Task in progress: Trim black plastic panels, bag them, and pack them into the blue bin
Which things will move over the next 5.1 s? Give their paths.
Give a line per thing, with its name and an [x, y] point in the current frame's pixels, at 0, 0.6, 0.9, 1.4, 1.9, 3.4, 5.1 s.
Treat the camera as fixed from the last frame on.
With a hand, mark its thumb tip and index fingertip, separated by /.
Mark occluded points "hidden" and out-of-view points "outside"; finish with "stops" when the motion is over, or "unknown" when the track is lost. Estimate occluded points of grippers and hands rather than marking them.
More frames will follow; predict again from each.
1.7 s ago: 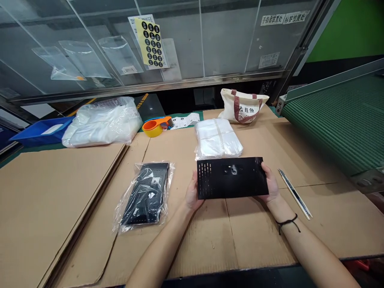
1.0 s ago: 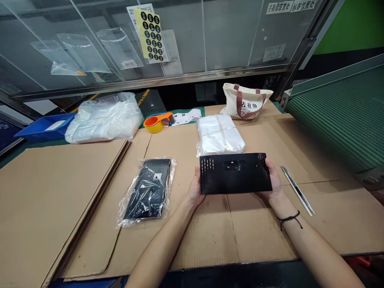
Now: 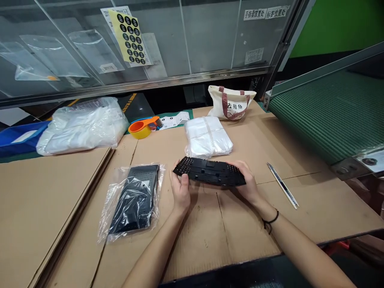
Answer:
black perforated plastic panel: [209, 172] [222, 163] [222, 163] [220, 164] [215, 167] [246, 147] [244, 175]
left hand: [185, 173]/[180, 161] [196, 175]/[182, 159] [196, 174]/[183, 159] [196, 178]/[182, 160] [190, 174]/[179, 158] [210, 146]/[207, 146] [215, 150]/[211, 151]
right hand: [228, 174]/[228, 163] [240, 169]/[260, 151] [242, 169]/[260, 150] [240, 167]/[249, 150] [231, 173]/[232, 167] [262, 155]/[256, 151] [263, 181]/[259, 176]

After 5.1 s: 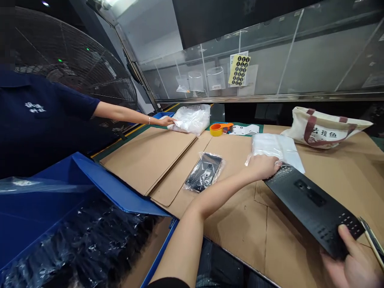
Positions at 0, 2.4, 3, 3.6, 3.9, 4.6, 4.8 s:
black perforated plastic panel: [310, 204] [244, 194] [234, 190] [232, 182] [231, 182] [229, 179] [229, 179]
clear plastic bag: [270, 160] [246, 195] [235, 191] [233, 184] [231, 183] stops
left hand: [281, 163]/[274, 164] [240, 211]/[247, 203] [221, 200]/[224, 202] [220, 196]/[222, 196] [219, 195]/[221, 194] [216, 199]/[216, 199] [218, 198]/[220, 191]

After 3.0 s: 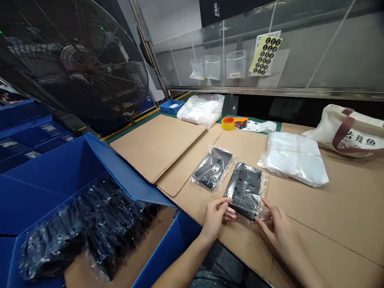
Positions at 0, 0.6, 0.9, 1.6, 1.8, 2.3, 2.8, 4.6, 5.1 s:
black perforated plastic panel: [245, 190] [244, 182] [242, 181] [240, 177] stops
black perforated plastic panel: hidden hidden hidden hidden hidden hidden hidden [320, 225] [270, 213]
clear plastic bag: [246, 191] [245, 183] [243, 182] stops
left hand: [231, 200]/[232, 201] [229, 194]/[231, 194] [228, 193]/[229, 191] [225, 197]/[225, 197] [226, 196]/[230, 188] [222, 189]/[227, 194] [305, 212]/[315, 209] [287, 188]/[298, 197] [284, 198]/[284, 207]
right hand: [259, 215]/[259, 200] [261, 205]/[260, 208] [260, 206]/[259, 205] [256, 204]/[255, 196] [252, 205]/[252, 193] [253, 203]/[251, 192] outside [359, 253]/[343, 243] outside

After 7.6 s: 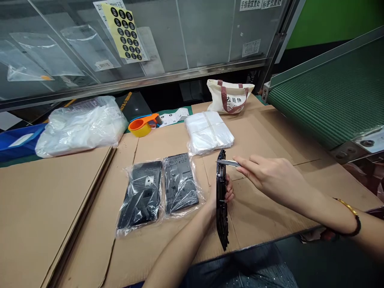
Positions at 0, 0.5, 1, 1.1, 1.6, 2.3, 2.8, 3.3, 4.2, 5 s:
black perforated plastic panel: [221, 200] [228, 199] [234, 168] [227, 165] [235, 157] [244, 158] [236, 159] [236, 161] [239, 159] [254, 134]
silver utility knife: [236, 164] [241, 169] hidden hidden hidden hidden hidden [275, 180] stops
left hand: [226, 174]/[227, 181] [226, 170]/[228, 181] [228, 174]/[224, 166] [228, 175]/[224, 166] [223, 170]/[202, 158] [229, 177]/[207, 159] [209, 169]/[202, 158] [215, 172]/[199, 157] [223, 175]/[198, 158] [234, 160]/[238, 156]

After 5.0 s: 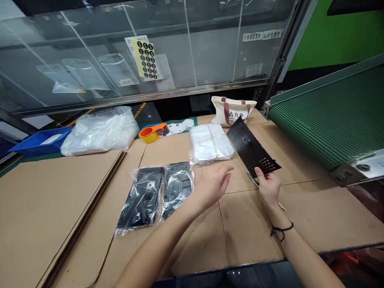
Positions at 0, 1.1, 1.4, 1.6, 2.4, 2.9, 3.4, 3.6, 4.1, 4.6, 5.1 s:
black perforated plastic panel: [251, 149] [240, 155] [236, 156] [234, 158] [231, 160] [229, 185] [236, 183] [229, 189] [225, 178] [214, 177] [226, 164]
clear plastic bag: hidden hidden hidden hidden [205, 145] [206, 148] [205, 149] [204, 152] [212, 164] [212, 178] [225, 164]
left hand: [229, 173]/[234, 169] [210, 150]/[206, 154] [210, 149]/[206, 152] [210, 150]/[206, 151] [201, 142]/[201, 138] [204, 151]/[205, 158] [209, 163]/[210, 155] [214, 166]/[215, 157] [227, 179]/[231, 167] [235, 197]/[240, 183] [203, 194]/[192, 171]
right hand: [256, 167]/[255, 166] [247, 172]/[244, 170] [245, 174]/[242, 170] [244, 175]/[241, 172] [241, 175]/[239, 175] [258, 190]/[247, 187] [250, 197]/[243, 195] [240, 202]/[234, 200] [233, 198]/[232, 198] [225, 199]/[227, 199] [232, 194]/[229, 184]

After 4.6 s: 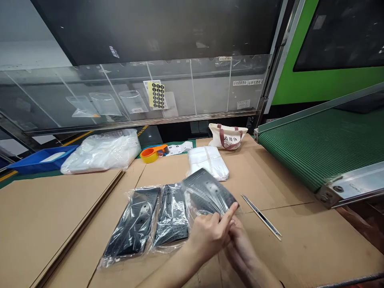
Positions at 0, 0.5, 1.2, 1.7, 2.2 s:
black perforated plastic panel: [210, 198] [221, 184] [217, 193] [199, 198] [170, 213]
clear plastic bag: [208, 198] [220, 184] [214, 196] [200, 201] [172, 217]
left hand: [229, 218]/[234, 203] [199, 213]/[190, 190] [181, 190]/[179, 176] [194, 207]/[194, 195] [167, 199]/[168, 191]
right hand: [221, 221]/[222, 221] [226, 214]/[224, 204] [231, 221]/[223, 210] [222, 220]/[217, 217] [199, 235]/[198, 241]

